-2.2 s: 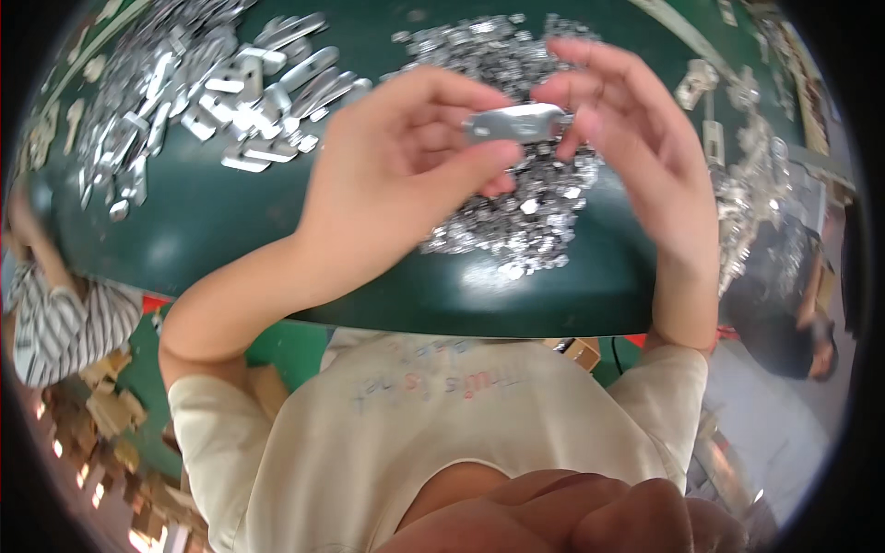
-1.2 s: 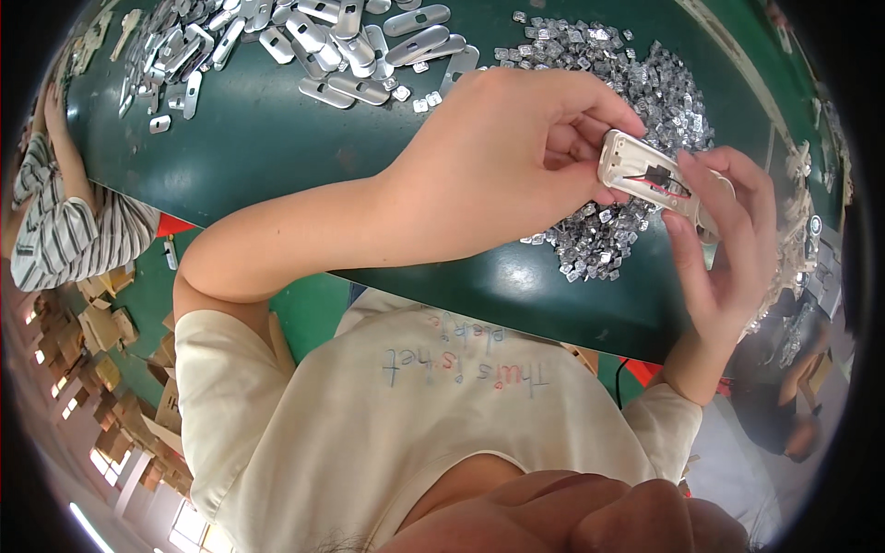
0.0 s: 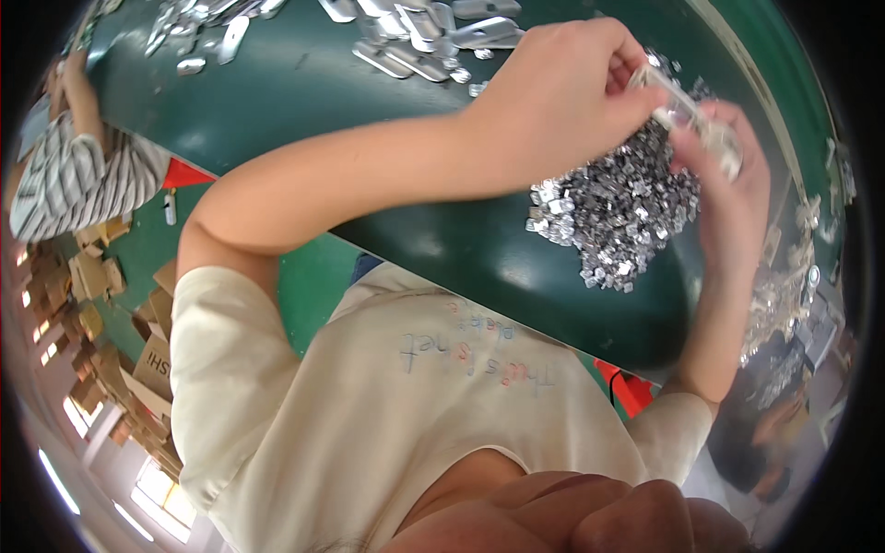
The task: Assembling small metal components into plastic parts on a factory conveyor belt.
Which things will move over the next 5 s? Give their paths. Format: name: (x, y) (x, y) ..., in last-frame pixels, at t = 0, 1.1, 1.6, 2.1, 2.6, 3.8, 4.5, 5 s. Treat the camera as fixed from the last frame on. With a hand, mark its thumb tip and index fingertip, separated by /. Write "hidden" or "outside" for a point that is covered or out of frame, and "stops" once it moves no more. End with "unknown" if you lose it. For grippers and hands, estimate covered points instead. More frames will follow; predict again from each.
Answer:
silver oblong cover plate: hidden (668, 143) (678, 185) (659, 153) (657, 178) hidden hidden hidden
small square silver button: hidden (710, 191) (677, 191) (667, 158) hidden hidden hidden hidden
white plastic housing with wires: hidden hidden hidden (766, 254) (699, 220) (690, 96) hidden hidden
silver oblong cover plate: hidden hidden hidden hidden hidden hidden (562, 66) (670, 141)
left hand: (655, 112)/(634, 75) (662, 124)/(662, 115) (661, 192)/(675, 164) (645, 166)/(658, 130) (641, 200)/(662, 167) (649, 108)/(621, 84) (556, 36)/(565, 32) (653, 126)/(655, 118)
right hand: (675, 130)/(688, 113) (711, 206)/(712, 172) (685, 207)/(704, 182) (756, 260)/(771, 270) (689, 254)/(717, 193) (702, 115)/(705, 103) (692, 164)/(695, 153) (707, 205)/(710, 159)

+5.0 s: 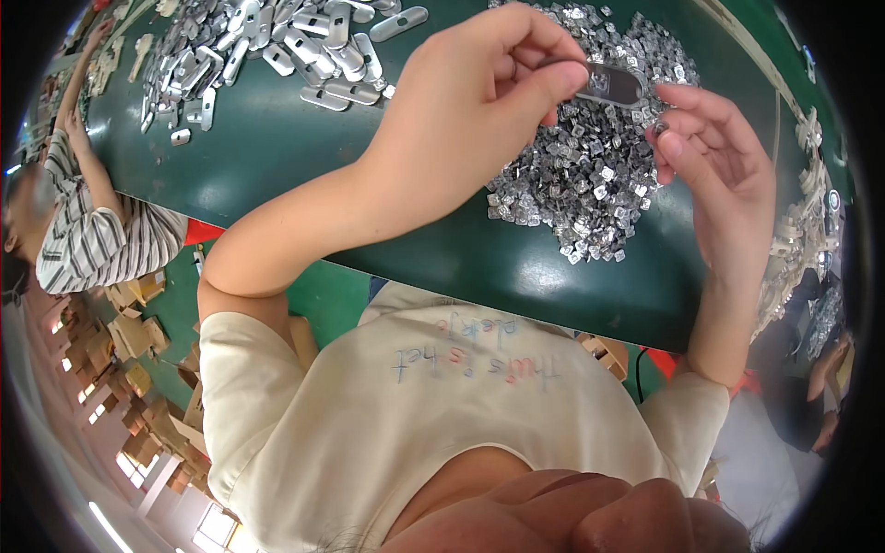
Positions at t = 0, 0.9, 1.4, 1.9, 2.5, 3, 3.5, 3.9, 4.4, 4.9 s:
silver oblong cover plate: (597, 83) (584, 113) (594, 93) (592, 116) (624, 141) hidden hidden hidden hidden hidden
small square silver button: (660, 130) (591, 116) (602, 95) hidden hidden hidden hidden hidden hidden hidden
white plastic housing with wires: hidden hidden (780, 87) (662, 146) (641, 153) (650, 143) hidden hidden hidden hidden
silver oblong cover plate: hidden hidden hidden hidden hidden hidden hidden (593, 63) (600, 109) (605, 122)
small square silver button: hidden hidden hidden hidden hidden hidden hidden (660, 100) (662, 127) hidden
left hand: (571, 73)/(575, 65) (574, 136)/(588, 93) (576, 111)/(584, 71) (586, 145)/(601, 103) (599, 149)/(598, 119) (587, 119)/(577, 86) (400, 25)/(393, 17) (586, 68)/(592, 58) (590, 128)/(588, 96) (588, 137)/(591, 109)
right hand: (668, 138)/(656, 88) (741, 73)/(749, 62) (798, 92)/(775, 65) (652, 175)/(684, 119) (633, 184)/(659, 128) (631, 146)/(659, 114) (669, 54)/(671, 19) (662, 116)/(650, 89) (666, 141)/(657, 90) (671, 155)/(671, 134)

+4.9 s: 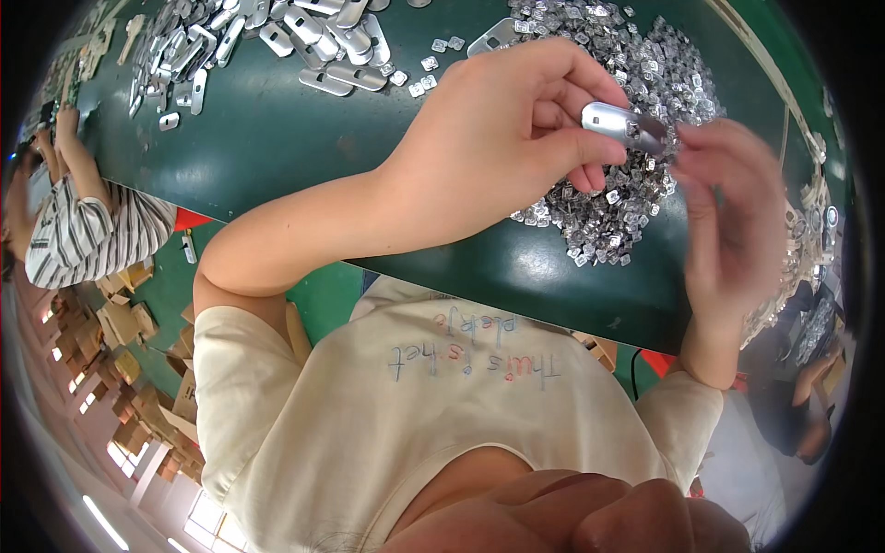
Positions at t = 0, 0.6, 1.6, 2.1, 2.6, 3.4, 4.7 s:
silver oblong cover plate: (626, 129) (621, 163) (632, 127) hidden hidden hidden hidden
white plastic housing with wires: hidden hidden (768, 128) (661, 160) (644, 163) hidden hidden
silver oblong cover plate: hidden hidden hidden hidden hidden outside (607, 87)
left hand: (608, 143)/(612, 113) (602, 181)/(624, 151) (610, 144)/(630, 108) (606, 164)/(619, 120) (586, 139)/(593, 124) outside (591, 107)/(594, 67)
right hand: (688, 168)/(693, 149) (657, 213)/(659, 191) (808, 151)/(756, 98) (660, 185)/(696, 133) (630, 182)/(652, 139) outside (687, 122)/(666, 78)

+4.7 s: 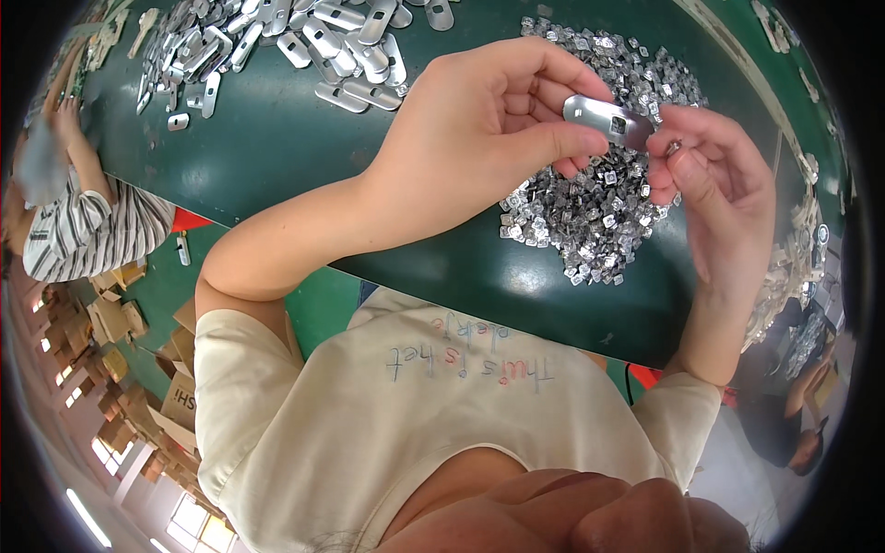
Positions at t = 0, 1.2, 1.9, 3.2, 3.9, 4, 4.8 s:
silver oblong cover plate: (608, 122) (571, 84) (575, 91) (555, 80) (515, 109) (510, 122) (560, 149)
small square silver button: (673, 148) (578, 84) hidden (561, 84) (521, 111) (516, 123) (568, 151)
pair of white housings with silver rings: hidden hidden hidden (744, 340) (720, 266) stops
white plastic housing with wires: hidden hidden hidden hidden (767, 191) (748, 203) (743, 197)
white plastic housing with wires: hidden hidden hidden (822, 177) (822, 177) (816, 170) (781, 182)
left hand: (592, 140)/(597, 102) (562, 103)/(566, 76) (582, 113)/(578, 81) (539, 96)/(542, 58) (499, 125)/(504, 80) (488, 137)/(494, 90) (543, 176)/(547, 114)
right hand: (680, 156)/(664, 113) outside unknown

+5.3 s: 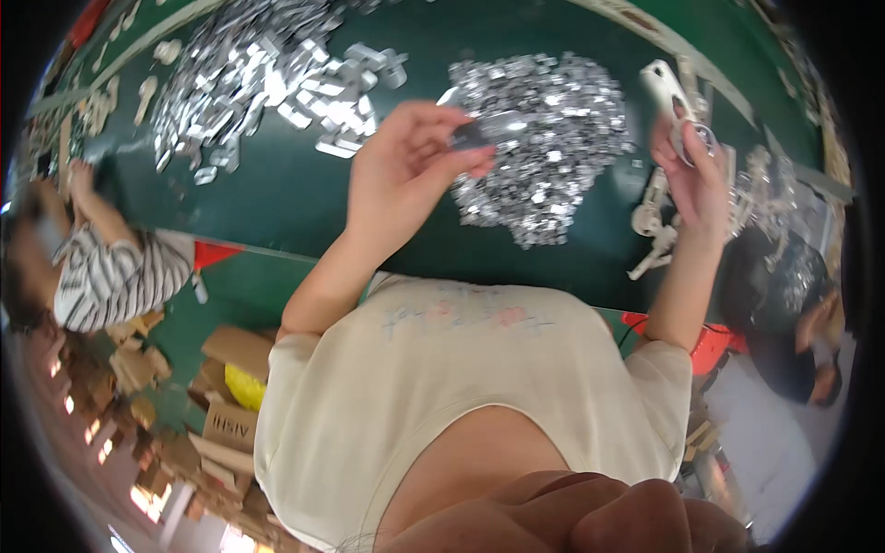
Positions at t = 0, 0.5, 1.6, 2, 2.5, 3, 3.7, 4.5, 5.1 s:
silver oblong cover plate: (489, 131) (510, 142) hidden hidden hidden hidden hidden hidden hidden
white plastic housing with wires: (678, 108) (587, 159) (565, 165) outside hidden hidden hidden hidden hidden
silver oblong cover plate: hidden hidden hidden hidden hidden (393, 76) (458, 106) (526, 147) (503, 140)
small square silver button: hidden hidden hidden hidden hidden hidden (554, 89) (530, 149) (509, 141)
left hand: (473, 155)/(464, 120) (498, 173)/(514, 124) (490, 141)/(494, 125) (399, 85)/(401, 67) (431, 95)/(425, 78) (397, 90)/(385, 49) (451, 130)/(438, 86) (501, 160)/(508, 124) (489, 156)/(482, 119)
right hand: (690, 129)/(666, 106) (567, 177)/(602, 110) (530, 158)/(550, 137) outside (459, 34)/(452, 24) (487, 39)/(491, 22) (564, 95)/(552, 77) (541, 156)/(543, 99) (683, 97)/(703, 86)

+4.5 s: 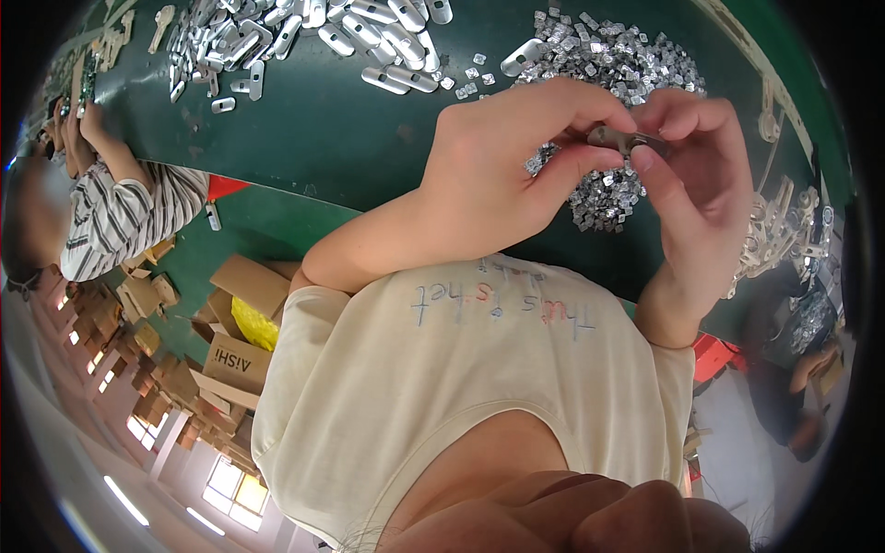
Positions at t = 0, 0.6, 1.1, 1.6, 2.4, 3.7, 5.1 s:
silver oblong cover plate: (626, 142) (594, 122) (608, 132) (622, 143) hidden hidden hidden
small square silver button: (631, 147) (601, 125) hidden hidden hidden hidden hidden
white plastic housing with wires: hidden (766, 107) (640, 153) (642, 157) hidden hidden hidden
silver oblong cover plate: hidden hidden hidden hidden hidden (626, 118) (617, 135)
small square silver button: hidden hidden hidden hidden hidden (681, 158) (625, 136)
left hand: (592, 148)/(614, 111) (575, 138)/(574, 92) (559, 142)/(586, 93) (587, 155)/(597, 111) (471, 9)/outside (607, 130)/(614, 84) (586, 156)/(596, 102)
right hand: (639, 156)/(659, 95) (756, 115)/(776, 112) (647, 177)/(668, 132) (639, 174)/(657, 136) outside (683, 171)/(690, 141) (660, 222)/(707, 160)

